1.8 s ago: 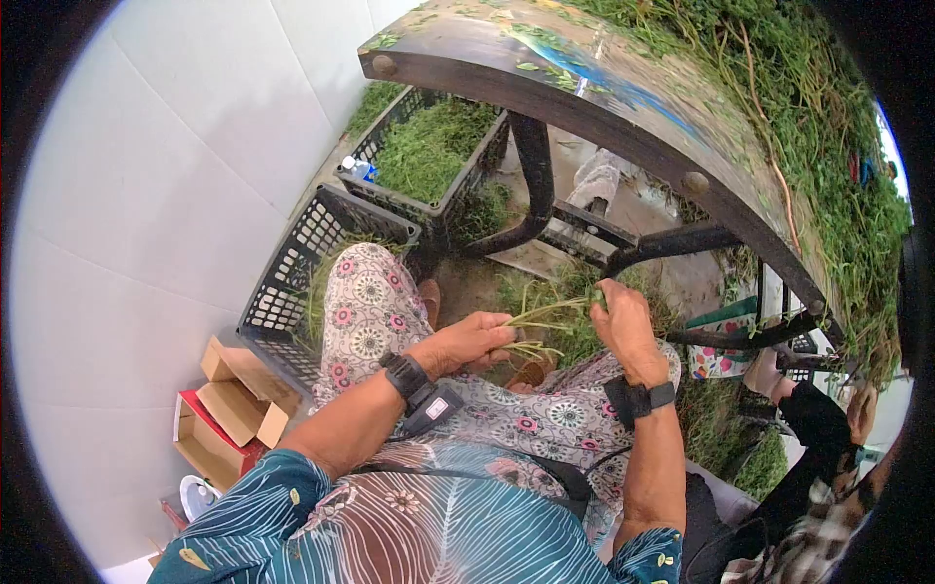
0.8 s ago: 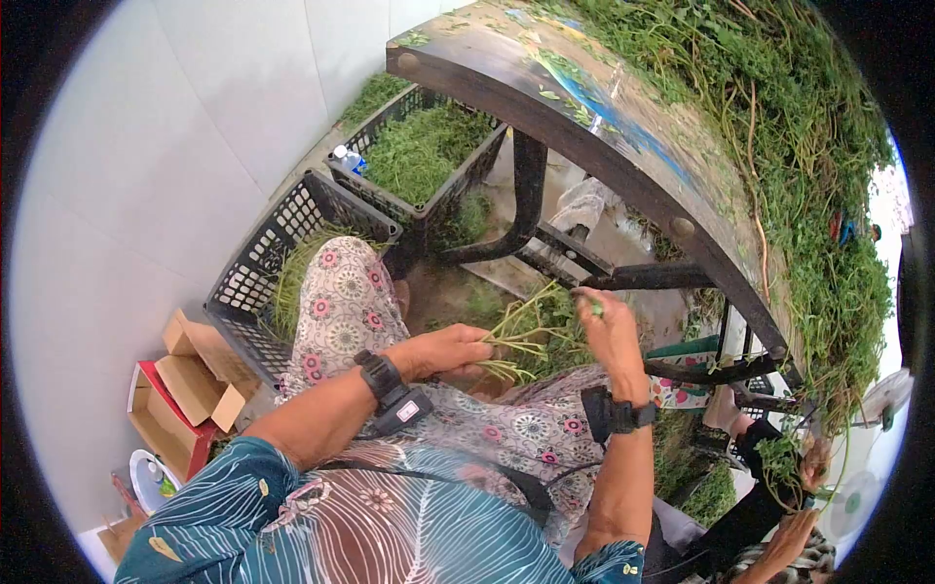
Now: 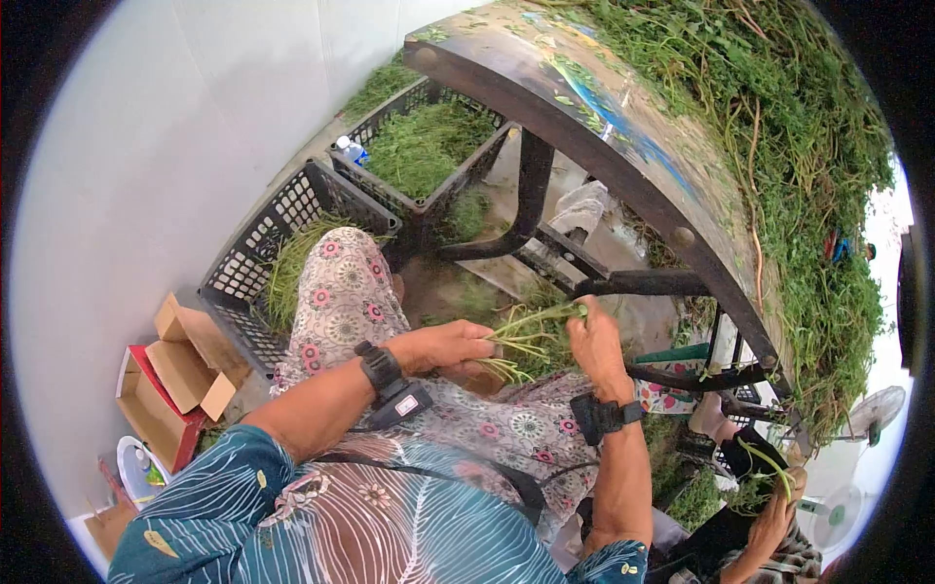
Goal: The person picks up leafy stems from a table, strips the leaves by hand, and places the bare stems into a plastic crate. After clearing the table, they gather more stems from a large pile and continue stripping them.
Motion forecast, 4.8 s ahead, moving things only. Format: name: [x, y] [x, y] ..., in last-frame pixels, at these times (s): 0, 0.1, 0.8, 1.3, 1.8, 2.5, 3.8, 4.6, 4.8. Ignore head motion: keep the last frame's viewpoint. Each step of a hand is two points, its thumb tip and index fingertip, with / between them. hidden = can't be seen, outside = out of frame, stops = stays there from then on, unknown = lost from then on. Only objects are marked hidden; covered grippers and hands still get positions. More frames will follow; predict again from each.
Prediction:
handful of green leaves: [579, 311] [607, 307] [631, 350] [608, 346] [580, 354] [648, 352] [575, 354] [568, 353] [564, 353]
left hand: [493, 352]/[486, 362] [490, 354]/[481, 364] [496, 353]/[496, 361] [496, 349]/[493, 362] [492, 351]/[489, 364] [494, 350]/[495, 362] [513, 361]/[513, 370] [493, 344]/[496, 353] [493, 346]/[495, 356]
right hand: [578, 319]/[584, 305] [598, 309]/[605, 299] [614, 347]/[616, 338] [595, 343]/[598, 333] [571, 360]/[575, 342] [636, 346]/[633, 340] [601, 337]/[593, 326] [563, 351]/[569, 335] [543, 357]/[550, 334]

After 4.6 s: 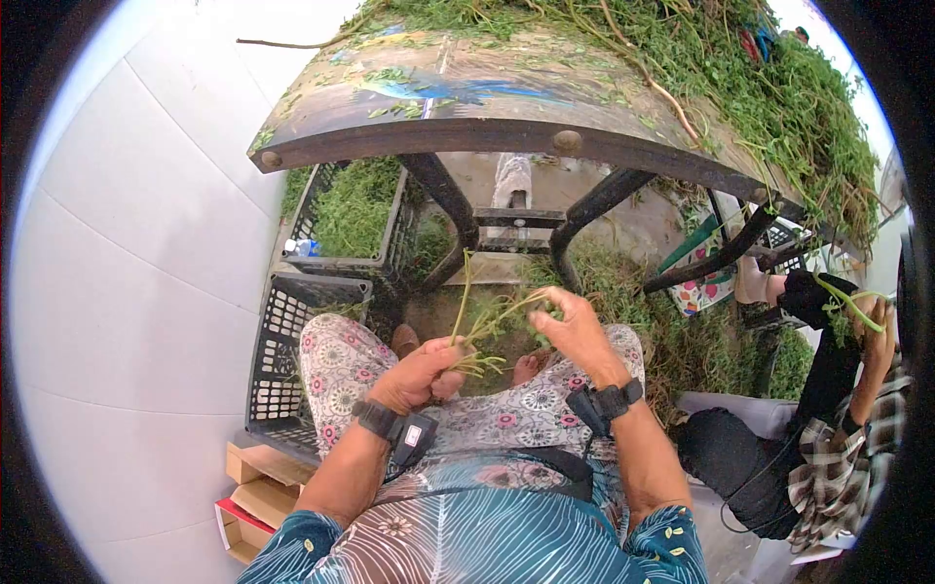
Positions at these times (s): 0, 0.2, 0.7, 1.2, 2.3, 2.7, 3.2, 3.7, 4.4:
bunch of green stems: [467, 343] [467, 343] [466, 342] [468, 344] [463, 341] [454, 336] [470, 355] [482, 365] [475, 352]
handful of green leaves: [542, 315] [537, 318] [522, 324] hidden [531, 343] [553, 337] [597, 290] [547, 317] [582, 305]
left hand: [462, 347]/[471, 354] [463, 350]/[471, 356] [461, 350]/[469, 358] [465, 352]/[470, 359] [464, 349]/[470, 354] [453, 339]/[459, 344] [468, 366]/[475, 372] [475, 376]/[485, 381] [469, 364]/[478, 370]
right hand: [533, 317]/[535, 298] [518, 333]/[515, 308] [503, 333]/[503, 309] [515, 334]/[512, 323] [525, 327]/[525, 310] [547, 315]/[545, 303] [601, 269]/[606, 260] [536, 327]/[534, 315] [584, 284]/[587, 273]

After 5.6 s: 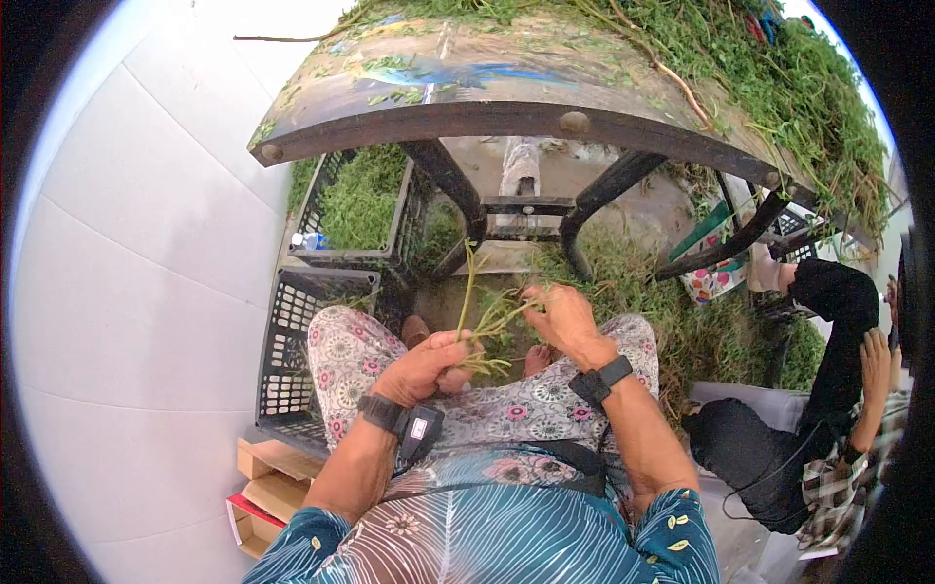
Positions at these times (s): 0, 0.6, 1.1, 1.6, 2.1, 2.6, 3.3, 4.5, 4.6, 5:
bunch of green stems: [472, 337] [466, 334] [471, 338] [467, 326] [446, 321] [440, 316] [421, 315] [428, 312] stops
handful of green leaves: hidden [597, 294] [592, 293] [587, 292] [669, 314] [638, 320] [646, 320] [638, 326] stops
left hand: [467, 345]/[477, 354] [465, 341]/[475, 346] [470, 346]/[475, 355] [465, 334]/[469, 344] [459, 327]/[459, 330] [448, 322]/[452, 329] [434, 316]/[438, 320] [442, 316]/[445, 322] stops
right hand: [526, 315]/[529, 294] [600, 273]/[596, 265] [519, 320]/[524, 302] [594, 261]/[590, 258] [686, 285]/[678, 290] [649, 297]/[647, 297] [655, 296]/[652, 296] [650, 298]/[644, 301] stops

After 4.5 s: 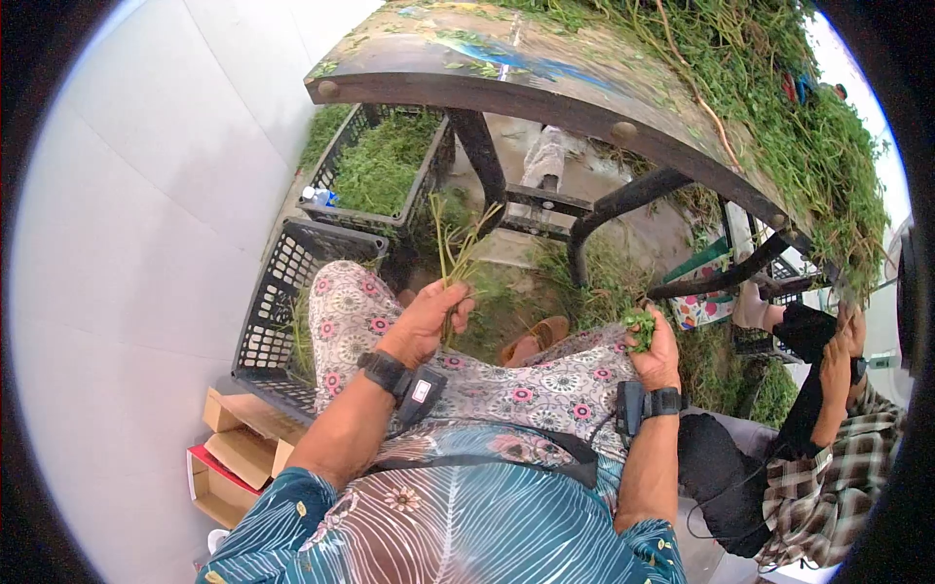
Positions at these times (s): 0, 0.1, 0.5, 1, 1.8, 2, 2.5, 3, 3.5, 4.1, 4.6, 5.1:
bunch of green stems: [451, 277] [452, 279] [452, 283] [454, 283] [487, 299] [500, 301] [493, 298] [500, 313] [480, 286] [429, 269] [441, 270] [447, 271]
handful of green leaves: [638, 328] [640, 330] [636, 327] [633, 333] [536, 278] [548, 309] [560, 314] [575, 313] [587, 299] [553, 312] [496, 329] [509, 330]
left hand: [465, 284]/[466, 290] [466, 285]/[468, 290] [467, 288]/[471, 289] [470, 291]/[475, 295] [488, 318]/[492, 323] [505, 320]/[513, 322] [496, 315]/[503, 319] [501, 332]/[501, 339] [485, 300]/[492, 305] [429, 259]/[439, 252] [442, 264]/[453, 256] [448, 265]/[459, 259]
right hand: [653, 305]/[647, 307] [653, 307]/[648, 307] [648, 305]/[642, 305] [643, 307]/[638, 309] [520, 281]/[524, 269] [547, 275]/[544, 274] [561, 282]/[555, 275] [579, 277]/[574, 278] [593, 271]/[590, 271] [547, 281]/[544, 277] [476, 310]/[478, 302] [493, 301]/[488, 305]

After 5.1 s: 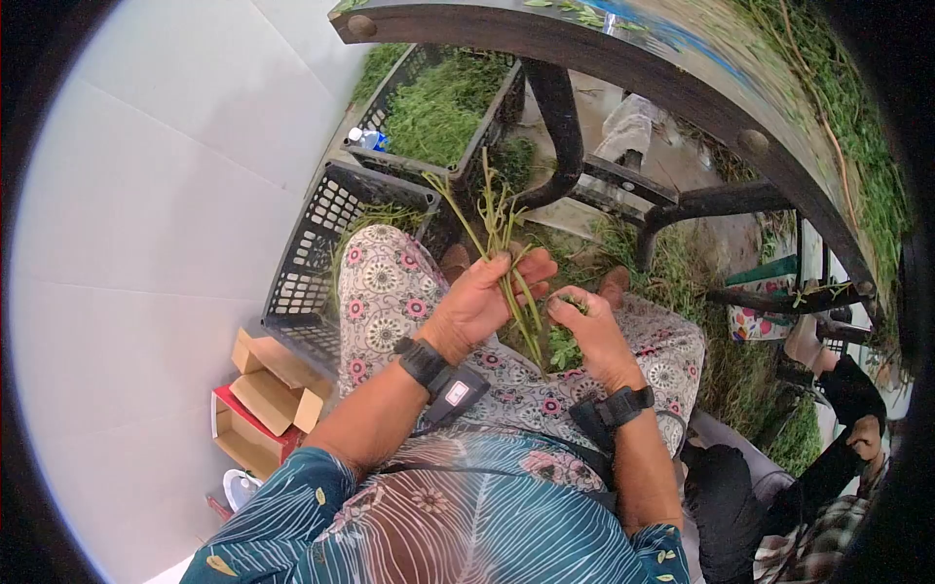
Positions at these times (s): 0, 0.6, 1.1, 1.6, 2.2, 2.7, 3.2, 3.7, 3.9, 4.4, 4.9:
bunch of green stems: [504, 263] [507, 265] [483, 266] [476, 261] [507, 262] [505, 266] [533, 279] [529, 274] [529, 279] [542, 279] [478, 244]
handful of green leaves: [565, 340] [589, 325] [621, 322] [546, 186] hidden hidden hidden hidden hidden hidden hidden
left hand: [506, 255]/[521, 249] [516, 263]/[527, 263] [495, 257]/[501, 264] [488, 255]/[495, 258] [521, 266]/[526, 275] [523, 268]/[510, 279] [543, 293]/[537, 305] [545, 289]/[553, 295] [546, 294]/[554, 296] [550, 300]/[563, 304] [487, 233]/[493, 228]
right hand: [554, 305]/[547, 305] [594, 286]/[586, 280] [631, 295]/[625, 300] [572, 156]/[553, 162] [539, 254]/[525, 252] [626, 243]/[618, 247] [586, 253]/[581, 244] [598, 246]/[599, 227] [609, 239]/[606, 233] [585, 251]/[582, 245] [581, 265]/[570, 256]

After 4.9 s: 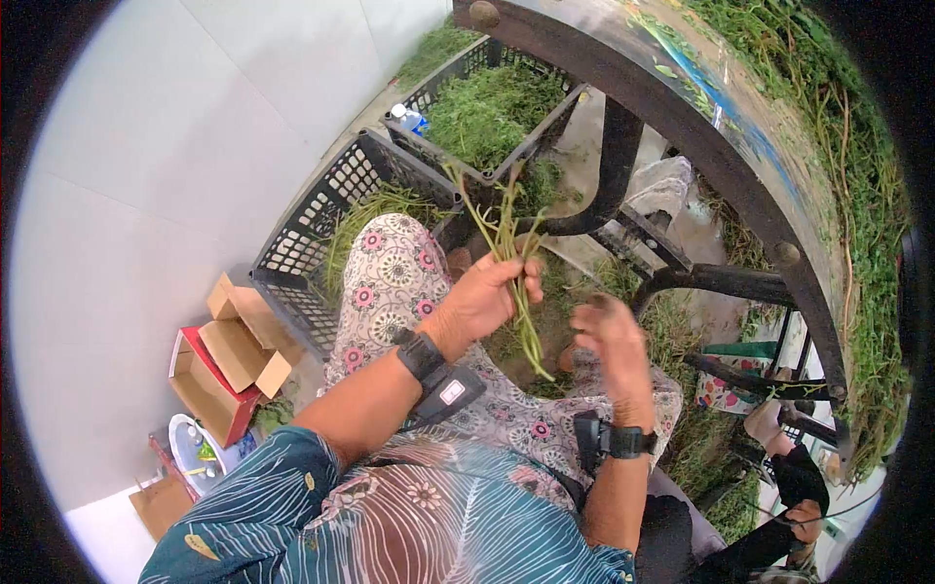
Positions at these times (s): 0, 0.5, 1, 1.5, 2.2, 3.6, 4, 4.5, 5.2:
bunch of green stems: [513, 266] [511, 264] [518, 278] [514, 281] [519, 275] [541, 293] [594, 329] [609, 327] [600, 326]
left hand: [524, 258]/[531, 254] [521, 259]/[532, 253] [534, 280]/[551, 281] [525, 271]/[536, 276] [535, 277]/[546, 276] [550, 317]/[551, 333] [556, 349]/[552, 358] [561, 316]/[566, 322] [561, 342]/[560, 353]
right hand: [604, 313]/[593, 301] [550, 328]/[536, 329] [539, 321]/[550, 303] [637, 322]/[634, 318] [544, 316]/[524, 309] [577, 327]/[558, 314] [622, 307]/[599, 302] [634, 310]/[615, 301] [607, 307]/[587, 299]

